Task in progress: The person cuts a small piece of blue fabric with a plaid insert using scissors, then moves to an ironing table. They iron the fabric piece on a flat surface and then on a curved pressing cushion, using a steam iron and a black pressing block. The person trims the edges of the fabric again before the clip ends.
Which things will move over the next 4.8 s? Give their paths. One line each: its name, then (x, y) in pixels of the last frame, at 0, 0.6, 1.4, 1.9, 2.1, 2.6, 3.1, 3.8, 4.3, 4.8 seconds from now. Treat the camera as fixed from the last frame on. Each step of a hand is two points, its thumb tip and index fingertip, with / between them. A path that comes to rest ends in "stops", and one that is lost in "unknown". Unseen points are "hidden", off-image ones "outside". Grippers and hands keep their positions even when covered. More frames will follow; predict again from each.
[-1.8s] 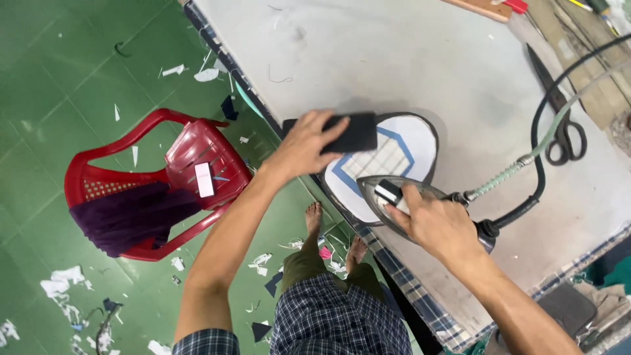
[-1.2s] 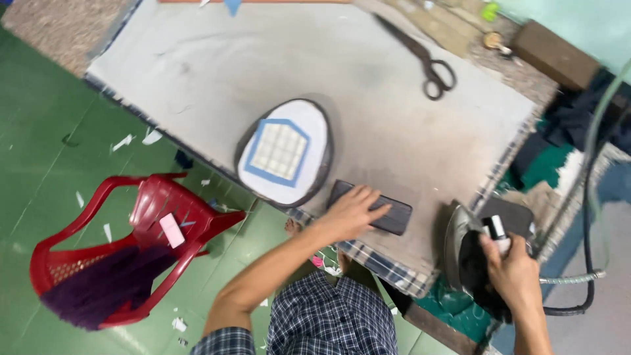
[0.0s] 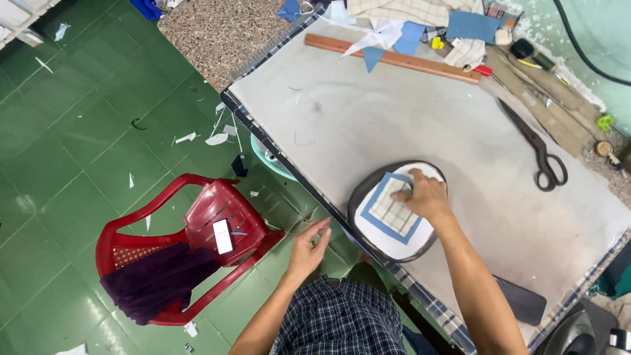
blue fabric piece with plaid insert: (392, 207) (389, 193) (367, 225) (357, 220) (354, 219) (370, 263) (360, 258) (390, 230) (393, 234) (392, 223)
oval white-topped pressing cushion: (398, 211) (398, 211) (398, 211) (397, 214) (397, 213) (355, 105) (348, 110) stops
left hand: (330, 233)/(331, 219) (346, 218)/(352, 213) (371, 216)/(367, 213) (366, 212)/(356, 215) (362, 214)/(353, 218) (372, 263)/(372, 262) (364, 249)/(359, 252) (383, 229)/(378, 215) (404, 208)/(398, 210) (415, 235)/(418, 218)
right hand: (394, 195)/(410, 174) (387, 187)/(396, 189) (411, 205)/(380, 188) (438, 203)/(461, 204) (422, 200)/(436, 215) (376, 140)/(373, 146) (371, 263)/(372, 259) (411, 230)/(411, 226) (418, 226)/(416, 225) (420, 241)/(412, 231)

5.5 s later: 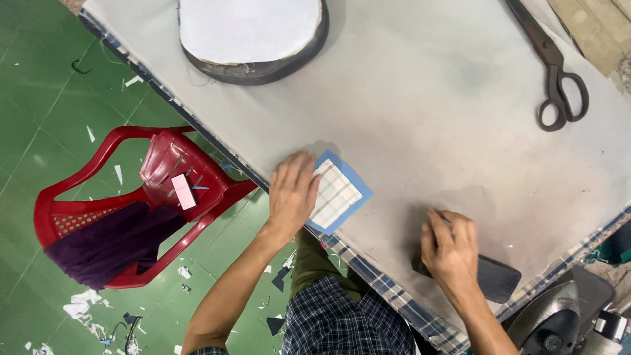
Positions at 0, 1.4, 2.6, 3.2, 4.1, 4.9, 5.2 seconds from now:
blue fabric piece with plaid insert: (335, 192) (186, 178) (215, 150) (226, 142) (269, 148) (277, 143) (279, 143)
large black tailor's scissors: (550, 54) (550, 54) (550, 54) (550, 54) (549, 58) (415, 215) (310, 225)
left hand: (321, 173)/(313, 155) (173, 198)/(179, 171) (163, 154)/(198, 116) (212, 139)/(210, 128) (281, 173)/(261, 139) (304, 186)/(286, 151) (307, 180)/(290, 154)
right hand: (426, 224)/(431, 209) (152, 165)/(167, 168) (231, 119)/(236, 120) (234, 115)/(239, 115) (517, 117)/(565, 76) (419, 263)/(416, 243) (337, 264)/(327, 272)

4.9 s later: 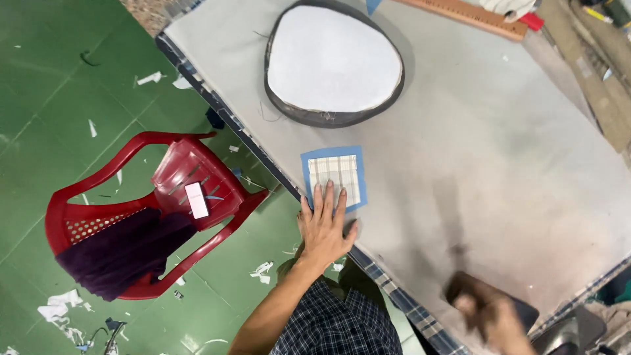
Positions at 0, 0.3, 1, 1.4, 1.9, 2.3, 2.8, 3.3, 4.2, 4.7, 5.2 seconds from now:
blue fabric piece with plaid insert: (334, 180) (335, 180) (335, 181) (335, 179) (335, 179) (335, 179) (336, 179) (336, 178) (336, 180) (359, 206) (356, 207)
large black tailor's scissors: (459, 258) (376, 264) (366, 249) (367, 242) (369, 241) (368, 245) (369, 239) (363, 222) (360, 204) (407, 210) (439, 266)
left hand: (357, 222)/(343, 189) (360, 217)/(346, 192) (360, 204)/(359, 209) (359, 203)/(360, 207) (361, 206)/(360, 207) (360, 205)/(360, 207) (361, 205)/(360, 208) (361, 207)/(360, 208) (361, 206)/(360, 208) (369, 240)/(375, 239) (340, 199)/(333, 191)
right hand: (456, 300)/(449, 280) (400, 303)/(375, 304) (367, 289)/(362, 286) (369, 284)/(367, 281) (376, 286)/(367, 277) (370, 286)/(367, 285) (374, 285)/(368, 275) (364, 266)/(365, 267) (370, 250)/(365, 246) (404, 250)/(395, 249) (428, 312)/(422, 296)

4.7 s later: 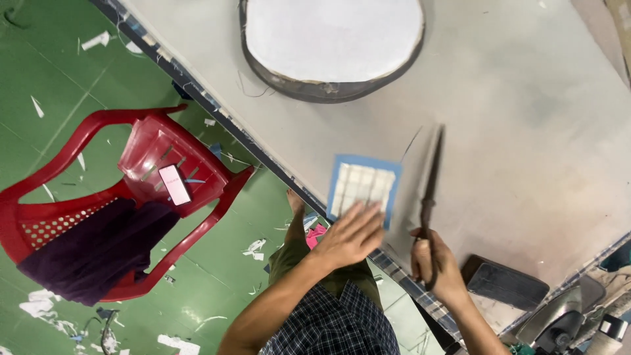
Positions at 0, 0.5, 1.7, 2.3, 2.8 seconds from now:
blue fabric piece with plaid insert: (363, 191) (361, 195) (349, 179) (349, 179) (355, 178)
large black tailor's scissors: (428, 203) (448, 253) (391, 253) (390, 233) (452, 162)
left hand: (375, 229)/(383, 229) (341, 187)/(333, 178) (379, 204)/(382, 205) (377, 207)/(382, 205) (387, 202)/(392, 202)
right hand: (418, 241)/(405, 237) (442, 302)/(431, 281) (387, 293)/(380, 285) (386, 274)/(381, 269) (427, 205)/(453, 194)

